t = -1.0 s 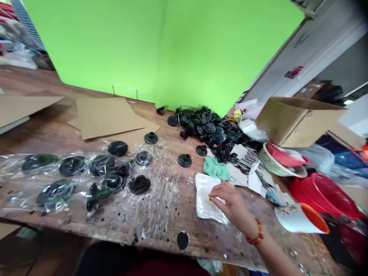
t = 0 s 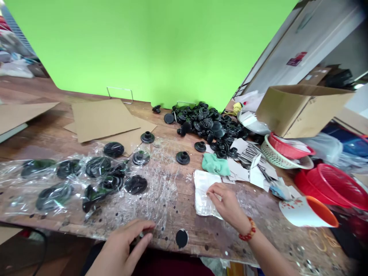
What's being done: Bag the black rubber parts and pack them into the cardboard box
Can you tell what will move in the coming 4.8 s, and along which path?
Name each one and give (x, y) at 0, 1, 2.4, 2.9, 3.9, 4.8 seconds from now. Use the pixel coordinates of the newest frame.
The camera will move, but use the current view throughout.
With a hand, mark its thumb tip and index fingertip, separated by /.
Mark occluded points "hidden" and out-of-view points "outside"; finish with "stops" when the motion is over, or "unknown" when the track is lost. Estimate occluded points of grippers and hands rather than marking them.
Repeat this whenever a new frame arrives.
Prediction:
clear plastic bag: hidden hidden (167, 202) (162, 206) (152, 226) (113, 230)
left hand: (150, 236)/(156, 229) (147, 232)/(152, 228) (166, 210)/(166, 211) (166, 207)/(157, 218) (155, 217)/(146, 225) (111, 218)/(116, 213)
right hand: (209, 193)/(208, 200) (206, 199)/(205, 198) (166, 246)/(162, 236) (201, 198)/(197, 203) (214, 193)/(210, 193) (218, 205)/(213, 198)

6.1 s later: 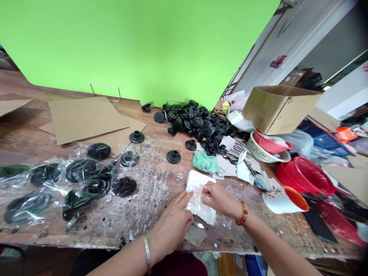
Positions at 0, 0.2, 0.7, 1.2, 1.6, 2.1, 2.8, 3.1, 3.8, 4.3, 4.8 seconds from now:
black rubber part: (173, 156) (173, 156) (173, 156) (173, 156) (173, 156) (173, 156) (173, 156) (173, 156) (151, 180) (150, 193) (156, 218)
clear plastic bag: hidden hidden hidden (200, 200) (200, 201) (135, 248) (125, 252) (135, 242) (153, 201) (155, 218) (143, 224)
left hand: (190, 220)/(192, 228) (190, 220)/(192, 228) (191, 221)/(191, 229) (192, 222)/(191, 226) (193, 225)/(193, 228) (134, 222)/(133, 219) (121, 229)/(112, 239) (122, 212)/(126, 228) (155, 199)/(163, 199) (150, 195)/(150, 199) (149, 201)/(144, 205)
right hand: (206, 198)/(206, 199) (206, 203)/(206, 203) (207, 203)/(204, 195) (204, 182)/(203, 184) (208, 195)/(203, 186) (132, 228)/(137, 224) (125, 216)/(135, 235) (144, 211)/(156, 230) (153, 173)/(157, 173) (152, 187)/(154, 189) (157, 197)/(165, 197)

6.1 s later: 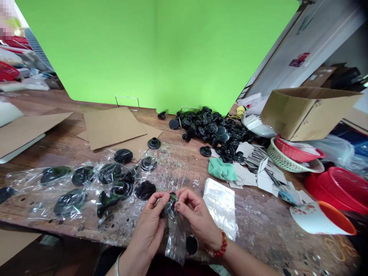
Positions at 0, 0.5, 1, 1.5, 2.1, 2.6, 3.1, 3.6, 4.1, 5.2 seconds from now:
black rubber part: (170, 205) (171, 218) (168, 219) (176, 208) (177, 204) (178, 209) (177, 224) (185, 222) (167, 232) (127, 231)
clear plastic bag: (174, 230) (172, 221) (172, 231) (175, 212) (178, 210) (179, 212) (177, 221) (186, 221) (168, 232) (129, 240)
left hand: (170, 194)/(167, 196) (169, 196)/(166, 198) (169, 201)/(166, 209) (173, 215)/(169, 217) (170, 203)/(172, 203) (174, 200)/(176, 201) (171, 218)/(181, 204) (188, 229)/(188, 203) (167, 212)/(168, 218) (125, 228)/(124, 214)
right hand: (176, 204)/(180, 209) (176, 202)/(178, 207) (179, 211)/(179, 217) (189, 208)/(179, 207) (187, 200)/(182, 204) (188, 196)/(185, 203) (189, 199)/(185, 201) (198, 194)/(196, 195) (241, 173)/(244, 169) (150, 193)/(145, 189)

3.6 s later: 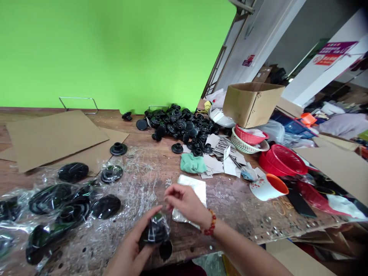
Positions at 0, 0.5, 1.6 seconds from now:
black rubber part: (155, 231) (128, 252) (77, 268)
clear plastic bag: (156, 228) (129, 252) outside
left hand: (158, 237)/(158, 208) (128, 229)/(132, 234) (71, 267)/(75, 247)
right hand: (168, 196)/(166, 197) (211, 164)/(213, 160) (113, 209)/(107, 206)

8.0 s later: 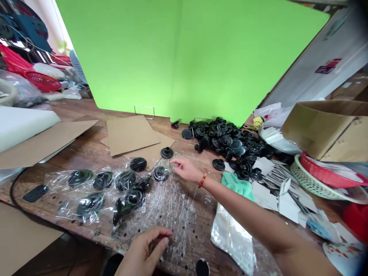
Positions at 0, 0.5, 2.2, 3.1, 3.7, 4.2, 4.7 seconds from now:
bagged black rubber part: (161, 173) (164, 210) (158, 226) (142, 222) (142, 214) (170, 225) hidden
bagged black rubber part: (138, 164) (138, 164) (138, 164) (138, 164) (138, 164) (138, 164) (180, 168)
bagged black rubber part: (125, 180) (125, 180) (125, 180) (125, 180) (162, 185) stops
bagged black rubber part: (143, 185) (143, 185) (143, 185) (155, 187) (178, 200) (176, 195) (176, 195)
white square card: hidden hidden hidden (142, 236) (143, 226) (165, 238) hidden
left hand: (169, 237)/(173, 239) (163, 225)/(162, 202) (156, 216)/(157, 207) (143, 224)/(143, 215) (142, 216)/(141, 211) (164, 221)/(164, 193) unknown
right hand: (175, 168)/(169, 164) (160, 210)/(162, 200) (264, 193)/(260, 182) (155, 192)/(152, 184) (174, 190)/(175, 192) (174, 172)/(161, 165) (181, 168)/(180, 166)

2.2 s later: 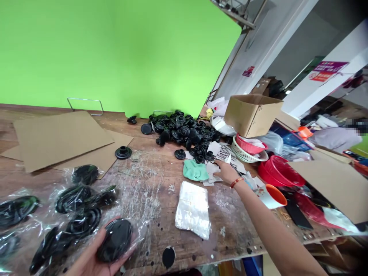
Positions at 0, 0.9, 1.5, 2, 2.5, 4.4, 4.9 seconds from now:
bagged black rubber part: (115, 240) (89, 246) (89, 237) (127, 233) hidden hidden hidden
bagged black rubber part: (85, 174) (85, 174) (85, 174) (85, 174) (139, 167) hidden hidden
bagged black rubber part: (73, 199) (73, 199) (119, 192) stops
bagged black rubber part: (106, 197) (107, 197) (141, 201) (138, 197) stops
white square card: hidden (89, 263) (90, 250) (120, 251) hidden hidden hidden
left hand: (109, 231)/(113, 218) (89, 248)/(90, 236) (87, 239)/(86, 233) (116, 234)/(117, 201) unknown
right hand: (215, 171)/(212, 163) (107, 204)/(100, 196) (134, 193)/(136, 194) (131, 173)/(113, 169) (140, 168)/(139, 165) unknown

